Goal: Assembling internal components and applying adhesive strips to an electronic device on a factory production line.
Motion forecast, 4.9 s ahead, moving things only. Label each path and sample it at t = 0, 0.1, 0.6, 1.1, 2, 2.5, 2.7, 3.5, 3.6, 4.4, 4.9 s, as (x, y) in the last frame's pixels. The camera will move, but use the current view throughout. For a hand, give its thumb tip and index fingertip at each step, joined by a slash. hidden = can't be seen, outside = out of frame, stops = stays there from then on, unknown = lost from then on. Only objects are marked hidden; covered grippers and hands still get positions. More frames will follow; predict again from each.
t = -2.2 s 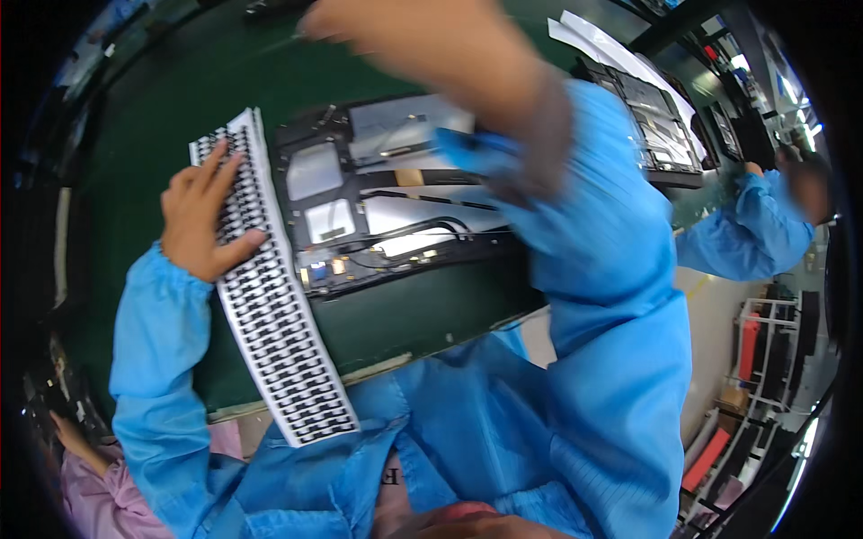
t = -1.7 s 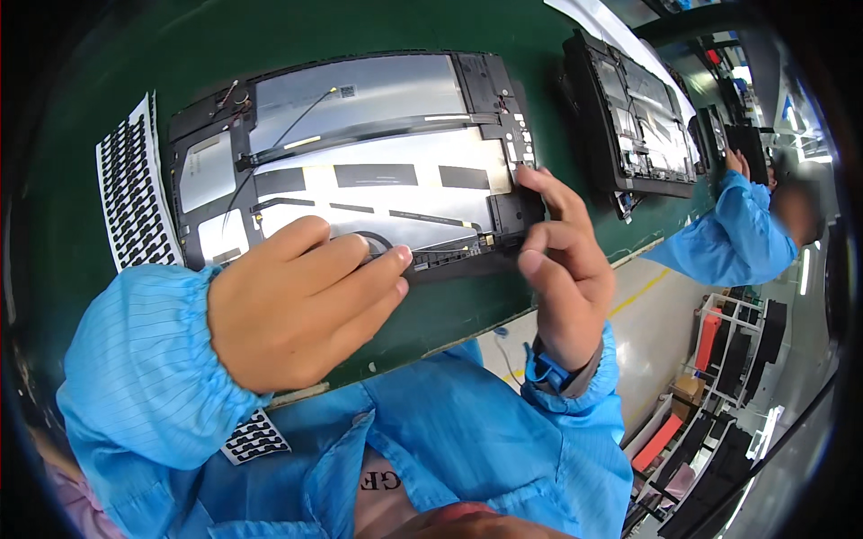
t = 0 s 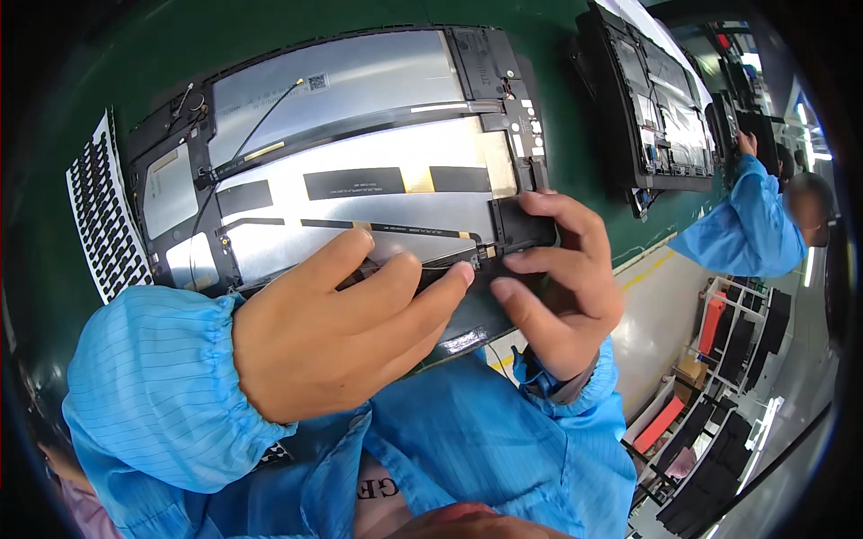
white sheet of black adhesive strips: (119, 269) (119, 269) (119, 269) (171, 303) (156, 252) (156, 252) (157, 261) (189, 296) (188, 290) (183, 368) (183, 368)
open black tablet chassis: (344, 175) (344, 175) (322, 179) (332, 187) hidden hidden hidden hidden hidden hidden hidden
open black tablet chassis: hidden hidden hidden hidden hidden hidden outside (311, 38) (311, 38) (326, 79) (323, 94)
left hand: (390, 330)/(421, 299) (389, 330)/(422, 299) (357, 355)/(416, 312) (258, 341)/(166, 237) unknown
right hand: (498, 286)/(511, 263) (493, 283)/(501, 262) (515, 258)/(519, 236) (588, 129)/(545, 105) outside unknown

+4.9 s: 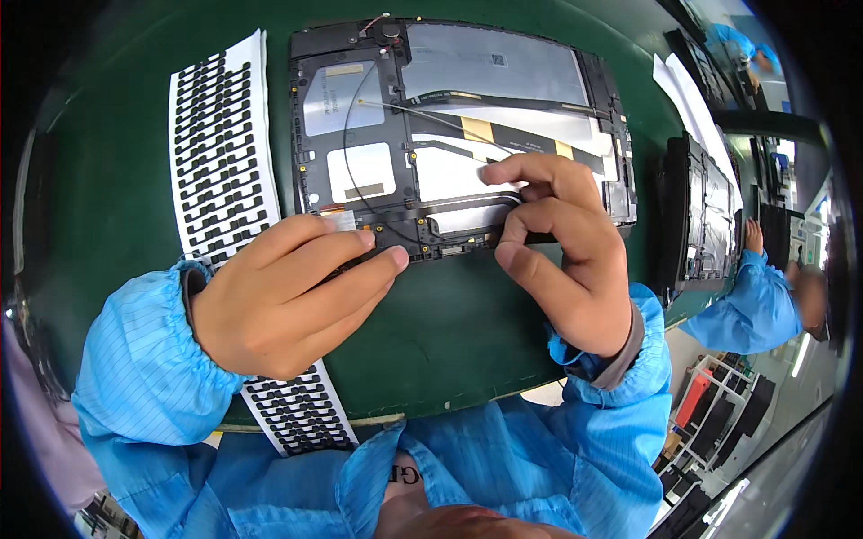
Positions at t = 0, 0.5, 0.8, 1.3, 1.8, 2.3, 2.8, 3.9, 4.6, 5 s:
white sheet of black adhesive strips: (236, 236) (236, 236) (236, 236) (236, 236) (236, 236) (236, 236) (236, 236) (269, 257) (230, 278) (229, 162)
open black tablet chassis: (461, 137) (457, 139) (455, 140) (461, 135) (459, 137) (457, 139) (472, 125) (526, 100) (526, 100) (460, 125)
left hand: (336, 303)/(361, 272) (334, 299)/(359, 272) (391, 304)/(430, 279) (398, 300)/(422, 275) (395, 299)/(414, 276) (394, 302)/(418, 281) (419, 299)/(450, 266) (267, 133)/(232, 59) (236, 147)/(229, 50) (490, 291)/(535, 254)
right hand: (522, 254)/(517, 243) (512, 252)/(509, 240) (509, 248)/(506, 237) (520, 258)/(521, 233) (499, 258)/(508, 234) (501, 263)/(506, 239) (513, 262)/(509, 236) (254, 55)/(268, 39) (664, 232)/(649, 224) (612, 238)/(614, 236)

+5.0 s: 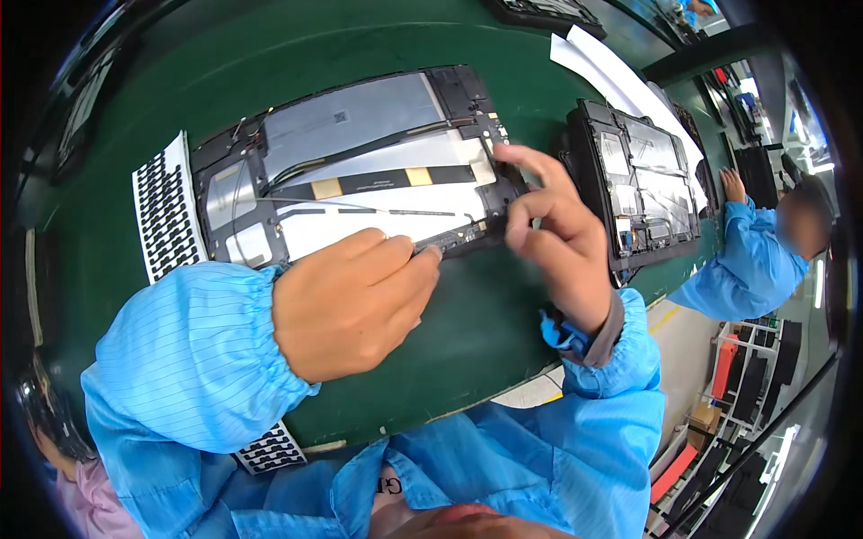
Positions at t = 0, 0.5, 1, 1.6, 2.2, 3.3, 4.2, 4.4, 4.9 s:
white sheet of black adhesive strips: (178, 259) (178, 259) (178, 259) (178, 259) (178, 259) (196, 319) (185, 315) stops
open black tablet chassis: (353, 178) (356, 183) (362, 179) (365, 174) (373, 175) (252, 31) (121, 45) (121, 45) (126, 63)
open black tablet chassis: (542, 11) (542, 11) (542, 11) (542, 11) (542, 11) (542, 11) outside outside outside
left hand: (391, 318)/(421, 276) (389, 321)/(409, 280) (407, 316)/(433, 272) (401, 316)/(420, 278) (396, 306)/(452, 273) (251, 329)/(221, 263) (227, 176)/(233, 115) (287, 30)/(267, 29) (157, 108)/(140, 70)
right hand: (512, 239)/(511, 236) (494, 250)/(494, 242) (495, 249)/(500, 243) (492, 255)/(496, 237) (491, 243)/(491, 230) (378, 20)/(375, 21) outside outside outside

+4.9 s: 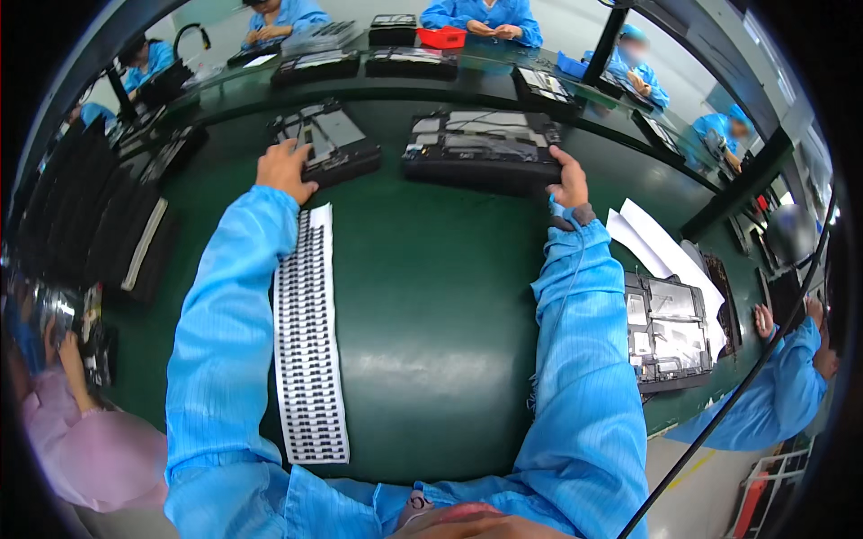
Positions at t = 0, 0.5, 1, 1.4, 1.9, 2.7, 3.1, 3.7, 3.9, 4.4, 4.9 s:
white sheet of black adhesive strips: (305, 337) (312, 348) (327, 381) (330, 385) (333, 378) (321, 359) (321, 359) (321, 359) (321, 359) (321, 359) (338, 382)
open black tablet chassis: (324, 140) (261, 162) (261, 162) (261, 162) (261, 162) hidden hidden hidden hidden hidden hidden
open black tablet chassis: (483, 146) (467, 255) (438, 317) (438, 317) (438, 317) (458, 309) (460, 308) (463, 308) (460, 309) (461, 307) (453, 315)
left hand: (316, 183)/(311, 144) (324, 290)/(331, 250) (346, 331)/(351, 285) (346, 330)/(346, 280) (340, 324)/(345, 275) (390, 415)/(414, 395) (395, 413)/(417, 395) (411, 404)/(433, 389) (411, 407)/(428, 390) (412, 407)/(436, 392) (358, 320)/(359, 281)
right hand: (552, 147)/(549, 149) (583, 269)/(569, 262) (472, 326)/(475, 309) (352, 271)/(365, 253) (378, 233)/(387, 219) (475, 378)/(473, 374) (476, 375)/(475, 371) (484, 384)/(482, 369) (480, 385)/(475, 370) (482, 389)/(472, 372) (441, 328)/(438, 318)

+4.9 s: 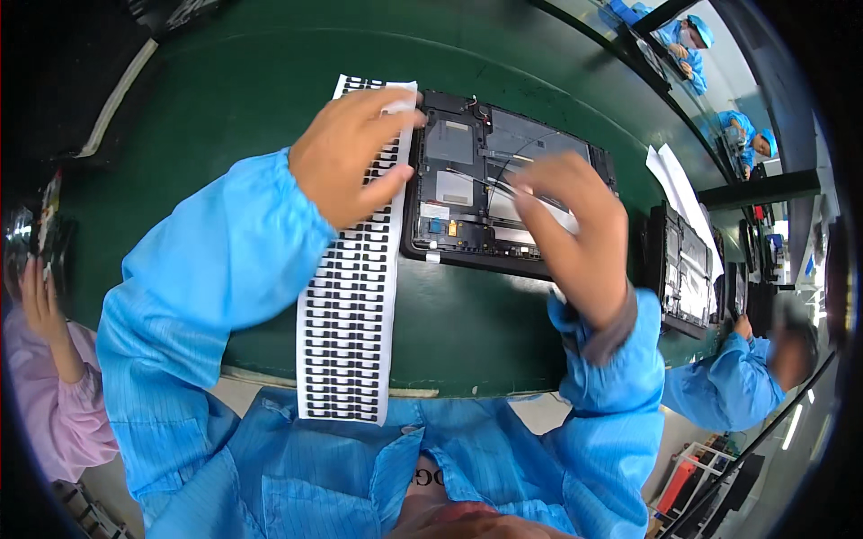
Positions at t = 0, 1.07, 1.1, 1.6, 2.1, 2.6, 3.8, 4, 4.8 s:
white sheet of black adhesive strips: (357, 256) (310, 252) (312, 248) (368, 160) stops
open black tablet chassis: (502, 186) (502, 186) (502, 186) (502, 192) (503, 193) (505, 190) (513, 191) (515, 190) (524, 190)
left hand: (394, 177)/(409, 127) (352, 162)/(371, 91) (347, 160)/(380, 89) (504, 295)/(546, 275) (501, 299)/(533, 272) (524, 295)/(552, 277) (527, 301)/(545, 282) (528, 301)/(545, 283) (520, 298)/(556, 284)
right hand: (517, 197)/(513, 185) (651, 187)/(632, 170) (644, 212)/(629, 201) (587, 269)/(590, 267) (591, 273)/(594, 269) (595, 278)/(599, 274) (586, 282)/(596, 269) stops

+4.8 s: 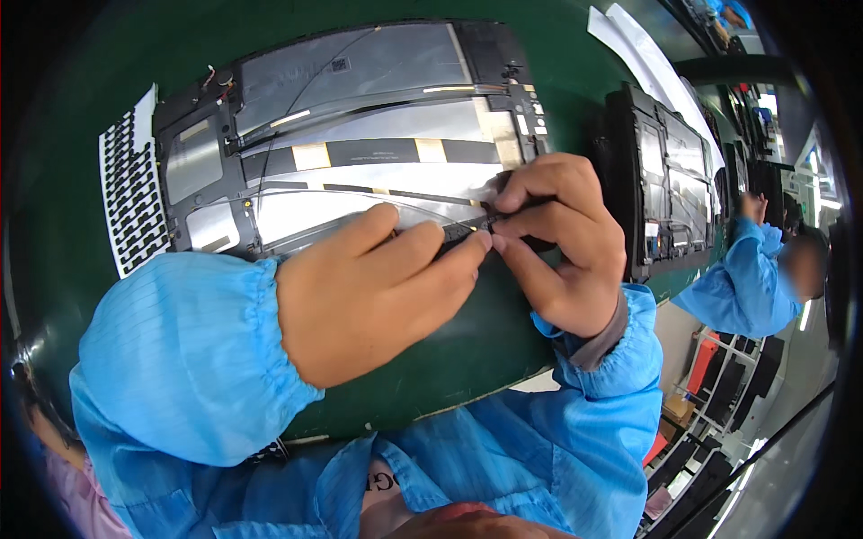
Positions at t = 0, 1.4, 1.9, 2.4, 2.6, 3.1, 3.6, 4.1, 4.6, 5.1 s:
white sheet of black adhesive strips: (140, 247) (176, 327) (168, 378) (207, 397) (207, 397) (207, 397) (267, 360) (278, 351) (271, 336) (247, 351)
open black tablet chassis: (353, 148) outside outside outside outside outside outside outside outside hidden
open black tablet chassis: (667, 178) (667, 178) (667, 178) (654, 159) (667, 187) (606, 195) (479, 174) (521, 182) (521, 182) (470, 209)
left hand: (404, 300)/(454, 266) (225, 325)/(196, 240) (183, 302)/(171, 210) (625, 202)/(589, 191) (605, 212)/(581, 193) (427, 386)/(415, 277) (269, 353)/(254, 305) (269, 270)/(245, 217) (244, 261)/(233, 201) (404, 371)/(440, 353)
right hand: (508, 238)/(515, 228) outside (548, 398)/(536, 364) (696, 217)/(685, 220) (716, 250)/(711, 242) (717, 245)/(708, 213) (642, 201)/(652, 191) (250, 156)/(264, 138) (264, 119)/(284, 99) (537, 324)/(544, 315)

